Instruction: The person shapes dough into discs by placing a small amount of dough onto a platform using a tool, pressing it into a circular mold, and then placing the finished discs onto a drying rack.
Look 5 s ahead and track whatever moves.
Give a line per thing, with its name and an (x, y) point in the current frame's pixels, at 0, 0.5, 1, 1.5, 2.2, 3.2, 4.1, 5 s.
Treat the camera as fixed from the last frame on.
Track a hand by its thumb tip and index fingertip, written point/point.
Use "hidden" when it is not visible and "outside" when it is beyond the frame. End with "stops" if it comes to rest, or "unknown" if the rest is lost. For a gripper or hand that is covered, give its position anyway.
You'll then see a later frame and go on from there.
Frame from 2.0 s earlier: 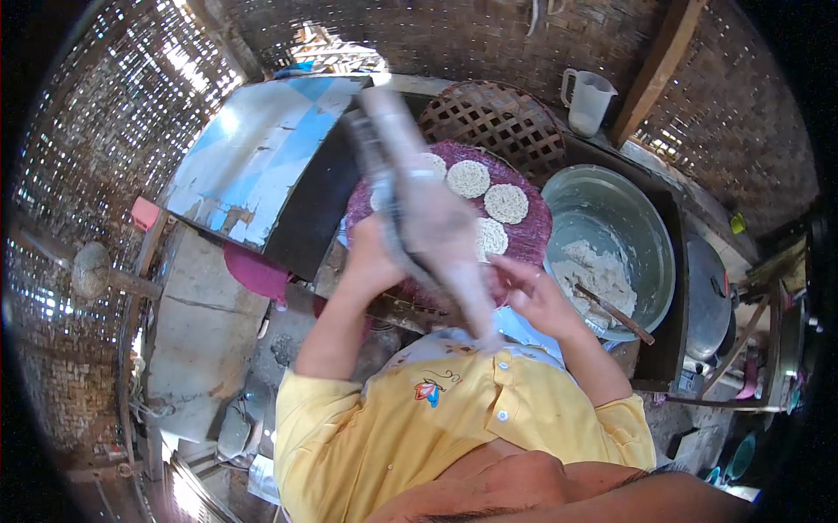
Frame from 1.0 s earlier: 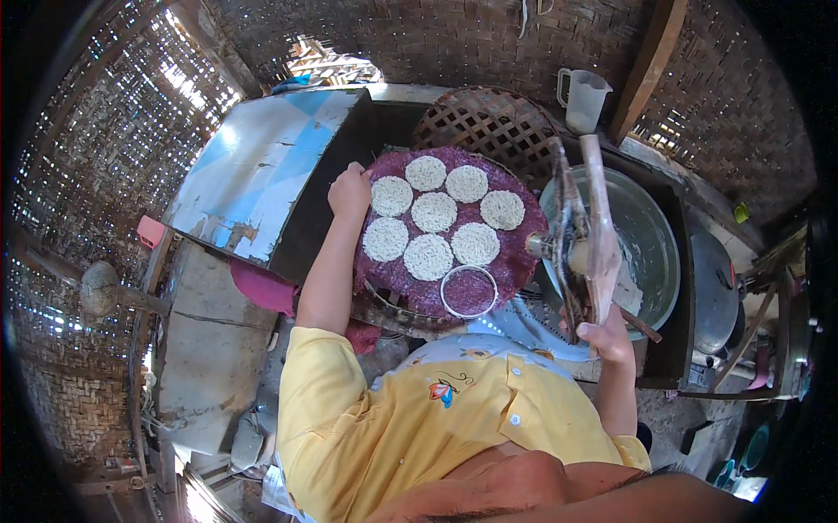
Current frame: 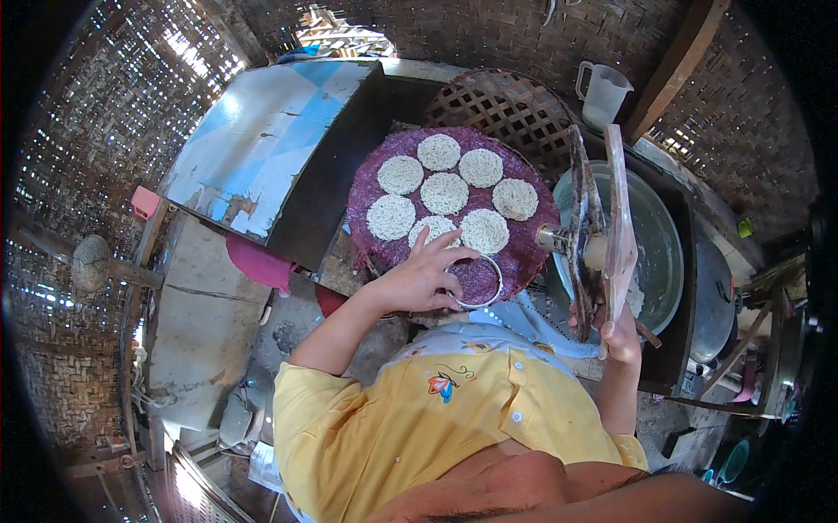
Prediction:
wooden dough press: (600, 243) (512, 253) (501, 254) (499, 240) (489, 253) (606, 288) (562, 331) (522, 321)
white ring mold: (473, 280) (471, 281) (471, 281) (471, 281) (471, 281) (472, 280) (336, 242) (390, 281)
left hand: (453, 312)/(453, 299) (374, 131)/(452, 115) (371, 174)/(418, 162) (368, 157)/(408, 152) (361, 175)/(402, 178) (469, 313)/(472, 238) (309, 273)/(323, 214) (402, 291)/(377, 272)
right hand: (608, 332)/(587, 280) (587, 268)/(536, 285) (548, 257)/(538, 293) (535, 251)/(539, 274) (526, 276)/(533, 286) (596, 354)/(596, 328) (579, 385)/(579, 363) (508, 267)/(509, 264)

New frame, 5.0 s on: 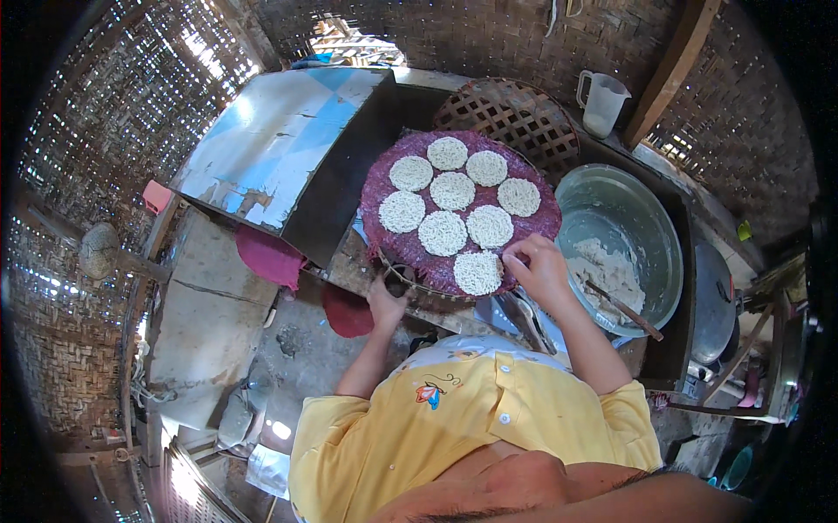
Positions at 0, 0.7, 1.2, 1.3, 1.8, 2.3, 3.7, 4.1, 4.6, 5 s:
left hand: (409, 290)/(384, 271) (401, 284)/(369, 262) (409, 289)/(378, 265) (409, 291)/(379, 265) (409, 291)/(381, 265) (409, 292)/(382, 265) (412, 290)/(385, 267) (410, 294)/(386, 272) (409, 293)/(387, 271) (396, 283)/(371, 263)
right hand: (512, 261)/(513, 258) (493, 247)/(500, 243) (501, 247)/(497, 243) (502, 246)/(498, 241) (502, 252)/(491, 249) (506, 254)/(494, 252) (489, 259)/(478, 254) (492, 260)/(486, 256) (519, 239)/(520, 237) (614, 277)/(611, 264)

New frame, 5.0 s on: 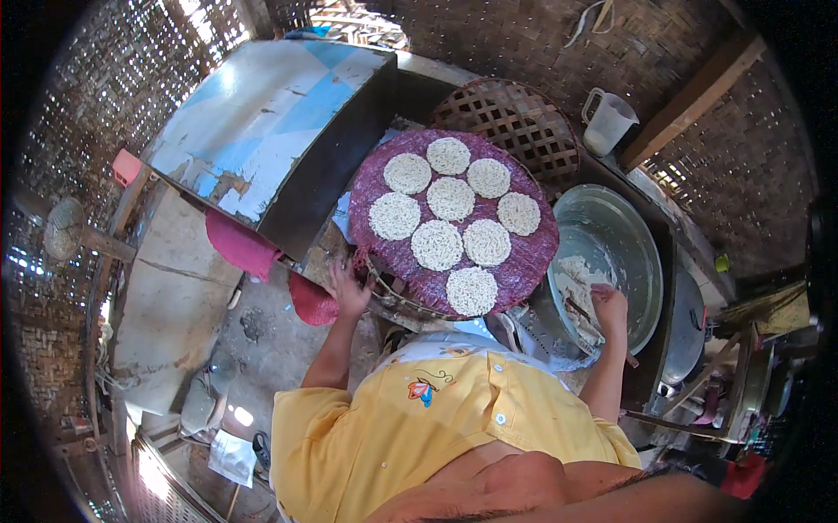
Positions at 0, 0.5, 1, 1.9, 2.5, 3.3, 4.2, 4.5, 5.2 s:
pink mat with dough discs: (453, 221) (453, 221) (451, 215) (332, 126) (267, 81) (240, 80) stops
plain pink mesh mat: (241, 245) (241, 245) (241, 245) (241, 245) (241, 245) (241, 245) (241, 245) (241, 239) (168, 306)
left hand: (374, 280)/(349, 257) (356, 175)/(347, 161) (364, 169)/(378, 153) (272, 93)/(283, 77) (218, 90)/(218, 80) (175, 103)/(165, 99) (237, 255)/(225, 257) (243, 253)/(241, 251) (275, 291)/(268, 269)
right hand: (597, 298)/(595, 285) (544, 243)/(548, 228) (543, 242)/(543, 214) (442, 120)/(446, 89) (342, 67)/(348, 55) (329, 89)/(335, 72) (268, 253)/(259, 210) (360, 356)/(368, 326) (297, 339)/(272, 304)

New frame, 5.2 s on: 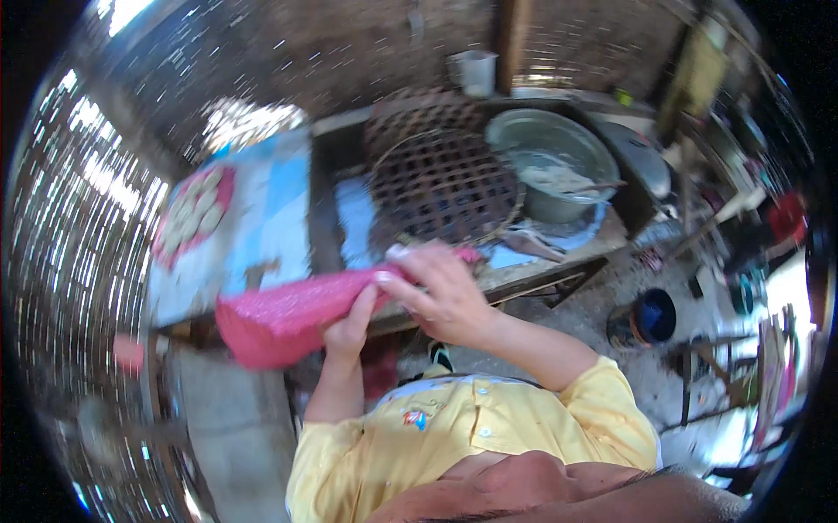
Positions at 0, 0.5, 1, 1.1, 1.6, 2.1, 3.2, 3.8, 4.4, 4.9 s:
plain pink mesh mat: (304, 314) (357, 163) (436, 193) stops
left hand: (367, 293)/(351, 278) (340, 201)/(317, 178) (354, 214)/(333, 189) (356, 214)/(334, 192) (353, 213)/(335, 193) (334, 212)/(321, 193) (393, 177)/(377, 162) (357, 278)/(337, 266) (382, 300)/(359, 287) (400, 294)/(382, 278)
right hand: (411, 310)/(385, 269) (407, 132)/(392, 107) (494, 161)/(503, 160) (497, 157)/(506, 153) (527, 182)/(540, 163) (528, 351)/(526, 345) (544, 308)/(545, 309) (556, 288)/(555, 290) (565, 297)/(562, 295) (561, 309)/(560, 309)

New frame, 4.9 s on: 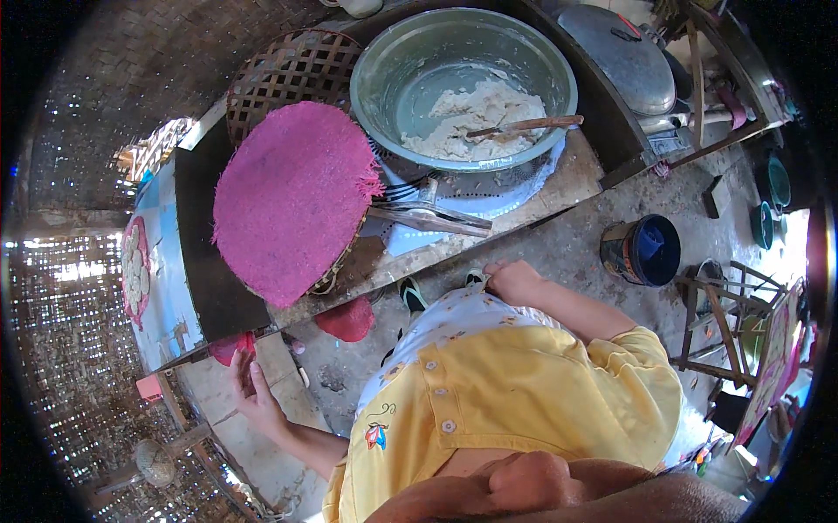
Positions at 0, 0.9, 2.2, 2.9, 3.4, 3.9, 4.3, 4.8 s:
white ring mold: (322, 281) hidden (216, 358) (174, 366) (212, 234) (262, 223) hidden hidden
translucent plastic jug: (359, 5) (359, 5) outside outside (282, 186) (286, 183) (259, 152) (266, 164)
left hand: (252, 365)/(238, 350) (338, 301)/(335, 288) (248, 362)/(236, 366) (209, 371)/(199, 373) (257, 269)/(249, 256) (262, 233)/(263, 210) (242, 254)/(203, 235) (232, 205)/(208, 189)
right hand: (494, 294)/(495, 290) (516, 184)/(522, 184) (363, 3)/outside outside (313, 193)/(295, 179) (321, 197)/(298, 187) (286, 150)/(286, 131) (287, 153)/(291, 132)

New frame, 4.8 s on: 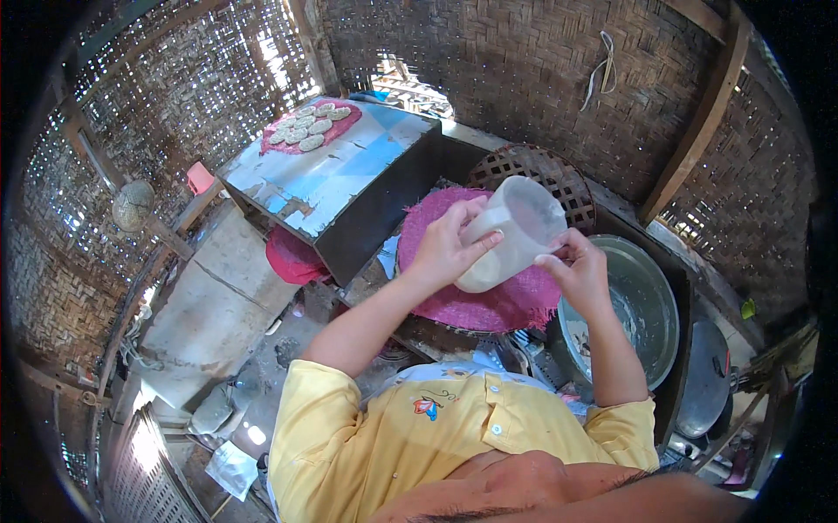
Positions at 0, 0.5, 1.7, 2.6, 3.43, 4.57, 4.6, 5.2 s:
white ring mold: hidden hidden hidden hidden hidden (679, 328) (699, 327) (685, 492)
translucent plastic jug: (511, 235) (515, 286) (525, 299) (533, 305) (545, 282) (612, 295) (617, 293) (616, 158)
left hand: (498, 240)/(490, 208) (516, 267)/(522, 238) (532, 290)/(544, 257) (515, 293)/(529, 274) (543, 255)/(529, 236) (636, 251)/(640, 244) (639, 247)/(643, 240) (632, 141)/(628, 150)
right hand: (544, 257)/(556, 250) (520, 306)/(509, 297) (489, 313)/(475, 297) (480, 295)/(468, 274) (558, 296)/(555, 293) (680, 359)/(681, 354) (693, 357)/(694, 351) (676, 514)/(677, 511)

